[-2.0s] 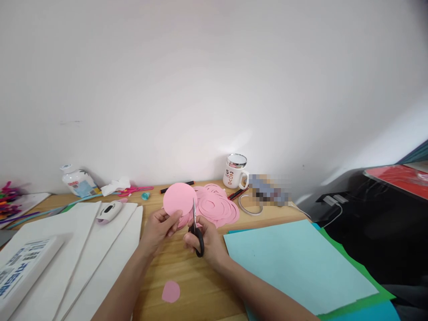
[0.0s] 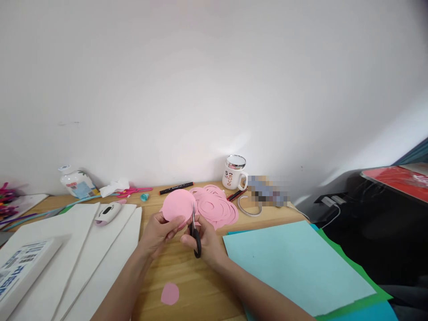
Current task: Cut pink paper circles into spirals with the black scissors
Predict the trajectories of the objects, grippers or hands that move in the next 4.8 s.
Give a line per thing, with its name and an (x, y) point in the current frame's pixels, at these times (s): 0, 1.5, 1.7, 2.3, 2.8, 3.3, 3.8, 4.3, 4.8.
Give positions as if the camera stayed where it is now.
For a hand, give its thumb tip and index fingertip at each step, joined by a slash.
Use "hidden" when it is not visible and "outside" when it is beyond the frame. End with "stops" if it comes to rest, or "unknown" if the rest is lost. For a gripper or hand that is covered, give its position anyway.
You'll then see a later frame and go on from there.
right hand: (177, 241)/(190, 230) (175, 244)/(187, 233) (176, 242)/(189, 229) (177, 240)/(188, 232) (177, 242)/(187, 233) (176, 243)/(189, 228) (178, 241)/(189, 229) (177, 240)/(187, 232) (178, 240)/(188, 218)

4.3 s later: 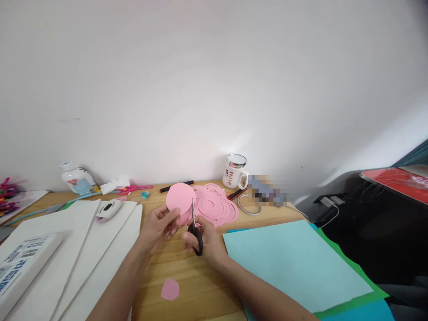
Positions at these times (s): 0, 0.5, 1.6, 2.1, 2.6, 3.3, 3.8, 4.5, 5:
right hand: (178, 237)/(188, 230) (178, 237)/(189, 215) (176, 239)/(185, 220) (180, 236)/(188, 217) (180, 235)/(188, 220) (178, 238)/(186, 221) (180, 236)/(189, 215) stops

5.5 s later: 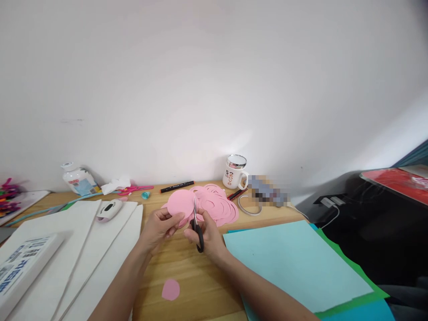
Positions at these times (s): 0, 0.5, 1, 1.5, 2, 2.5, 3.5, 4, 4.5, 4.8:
right hand: (181, 235)/(190, 214) (181, 233)/(191, 215) (177, 241)/(186, 221) (180, 238)/(189, 217) (179, 236)/(189, 217) (178, 237)/(188, 219) stops

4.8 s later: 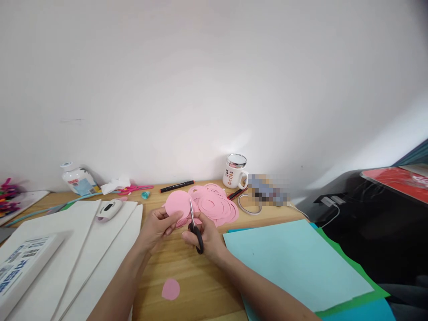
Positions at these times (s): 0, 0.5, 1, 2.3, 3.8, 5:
left hand: (184, 212)/(171, 226) (184, 208)/(180, 217) (188, 214)/(179, 224) (185, 209)/(178, 220) (182, 208)/(175, 220) (187, 215)/(181, 223)

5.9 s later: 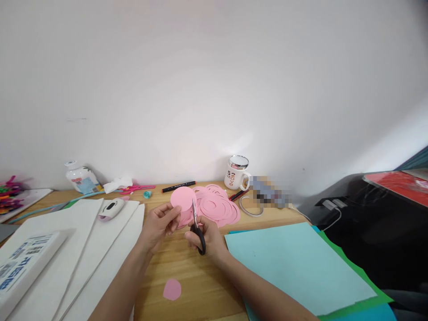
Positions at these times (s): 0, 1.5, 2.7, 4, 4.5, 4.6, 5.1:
large pink paper circle: (183, 200) (183, 205) (181, 209) (184, 202) (180, 204) (182, 207) (183, 206)
left hand: (184, 207)/(177, 218) (187, 213)/(180, 222) (193, 217)/(182, 233) (187, 209)/(179, 225) (189, 210)/(183, 229) stops

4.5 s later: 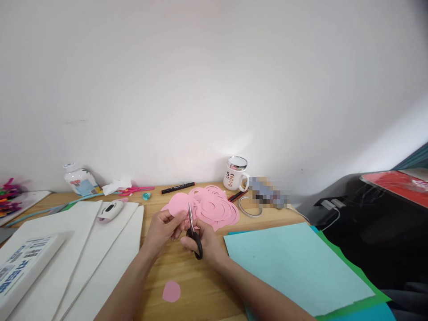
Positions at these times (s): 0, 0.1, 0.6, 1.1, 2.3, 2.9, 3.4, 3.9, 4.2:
left hand: (189, 212)/(182, 230) (190, 214)/(182, 231) (190, 215)/(183, 230) (189, 213)/(180, 230) (189, 216)/(180, 229) (181, 207)/(176, 222) (190, 213)/(180, 230) (189, 215)/(181, 229) (188, 213)/(178, 228)

